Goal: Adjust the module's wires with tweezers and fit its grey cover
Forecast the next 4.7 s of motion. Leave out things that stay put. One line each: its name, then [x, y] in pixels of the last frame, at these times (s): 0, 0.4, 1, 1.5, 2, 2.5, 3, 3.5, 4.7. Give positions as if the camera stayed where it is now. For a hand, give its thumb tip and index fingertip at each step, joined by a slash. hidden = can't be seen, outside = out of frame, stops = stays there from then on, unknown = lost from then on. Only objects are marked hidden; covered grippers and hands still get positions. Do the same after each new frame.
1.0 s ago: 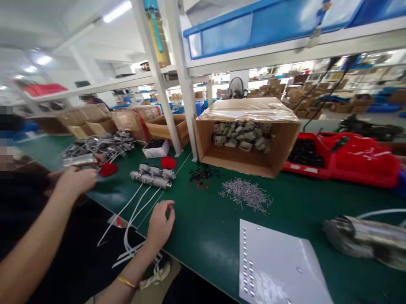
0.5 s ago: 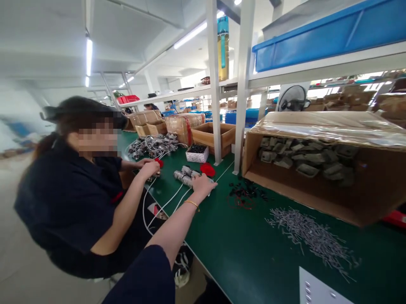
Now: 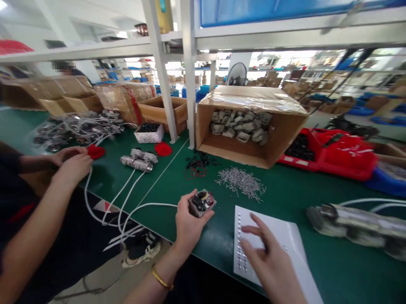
metal module with wires and white cable: [202, 203] [221, 231] [227, 237] [233, 238] [236, 234] [226, 226] [229, 249] [233, 271] [234, 269]
metal tweezers: hidden hidden [264, 259] hidden hidden hidden [289, 263] [281, 262] [282, 263]
left hand: [208, 210]/[194, 194] [219, 265]/[219, 208] [234, 259]/[226, 222] [234, 250]/[232, 225] [238, 247]/[237, 220] [220, 235]/[214, 203] [228, 263]/[234, 244] [230, 292]/[244, 254] [232, 291]/[244, 254]

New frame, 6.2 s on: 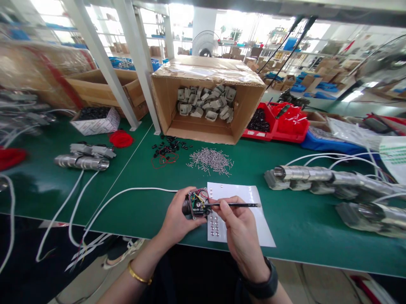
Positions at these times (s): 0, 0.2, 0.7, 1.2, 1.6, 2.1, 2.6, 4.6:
metal tweezers: [235, 205] [234, 206] [233, 205] [233, 206] [233, 205] [233, 204] [238, 226] hidden
left hand: [205, 219]/[195, 190] [205, 219]/[195, 190] [206, 218]/[195, 190] [205, 219]/[195, 190] [205, 219]/[195, 190] [204, 215]/[195, 199] [200, 212]/[198, 200] [196, 209]/[189, 176]
right hand: [222, 201]/[223, 203] [221, 202]/[222, 203] [220, 202]/[221, 204] [220, 203]/[221, 204] [219, 202]/[220, 204] [219, 201]/[219, 203] [226, 212]/[223, 211] unknown

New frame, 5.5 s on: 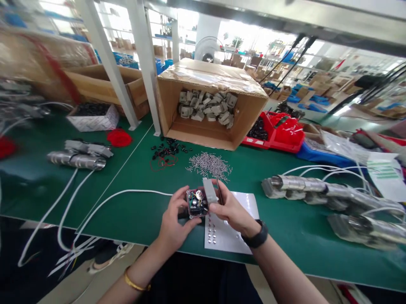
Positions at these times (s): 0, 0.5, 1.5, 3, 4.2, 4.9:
metal module with wires and white cable: [197, 203] [184, 208] [196, 212] stops
metal tweezers: [219, 194] [219, 201] [219, 216] [218, 216] [239, 234] [237, 230]
grey plastic cover: [210, 193] [197, 205] [203, 211] [202, 212] [240, 208] [240, 208]
left hand: [198, 218]/[188, 206] [201, 223]/[185, 191] [205, 192]/[198, 208] [200, 225]/[195, 196] [207, 226]/[202, 199] [207, 227]/[202, 198]
right hand: [211, 211]/[209, 185] [194, 226]/[195, 187] [204, 215]/[201, 211] [198, 227]/[205, 205] [219, 225]/[219, 221] [216, 222]/[216, 221]

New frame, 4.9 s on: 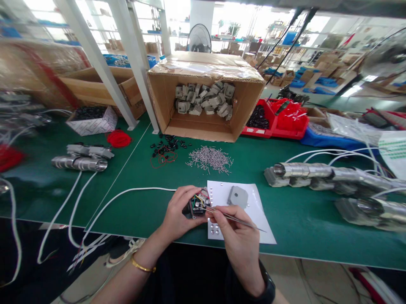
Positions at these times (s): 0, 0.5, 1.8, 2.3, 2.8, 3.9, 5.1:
metal module with wires and white cable: [197, 203] [197, 205] [195, 199] [187, 202] [192, 204] [196, 198] [203, 182]
metal tweezers: [236, 219] [235, 218] [239, 193] [231, 200] [222, 208] [215, 200] [217, 160]
grey plastic cover: [238, 197] [238, 197] [229, 192] [198, 201] [200, 201] [192, 206] hidden
left hand: [208, 218]/[201, 191] [208, 218]/[201, 191] [204, 217]/[188, 192] [203, 215]/[181, 183] [189, 191]/[196, 186] [193, 202]/[194, 194] [203, 174]/[197, 157]
right hand: [215, 212]/[215, 211] [214, 211]/[211, 212] [224, 204]/[225, 181] [194, 224]/[188, 185] [205, 209]/[207, 199] [195, 217]/[200, 198] [215, 163]/[216, 160]

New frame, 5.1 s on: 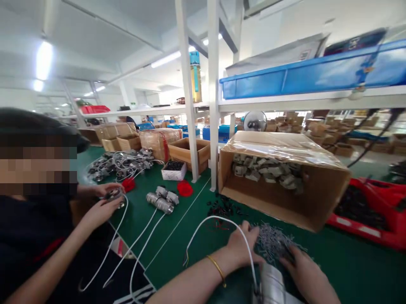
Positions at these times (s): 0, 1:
metal tweezers: [289, 253] [294, 247]
left hand: [268, 267]/[259, 235] [263, 242]/[260, 239]
right hand: [285, 256]/[286, 252] [294, 250]/[291, 254]

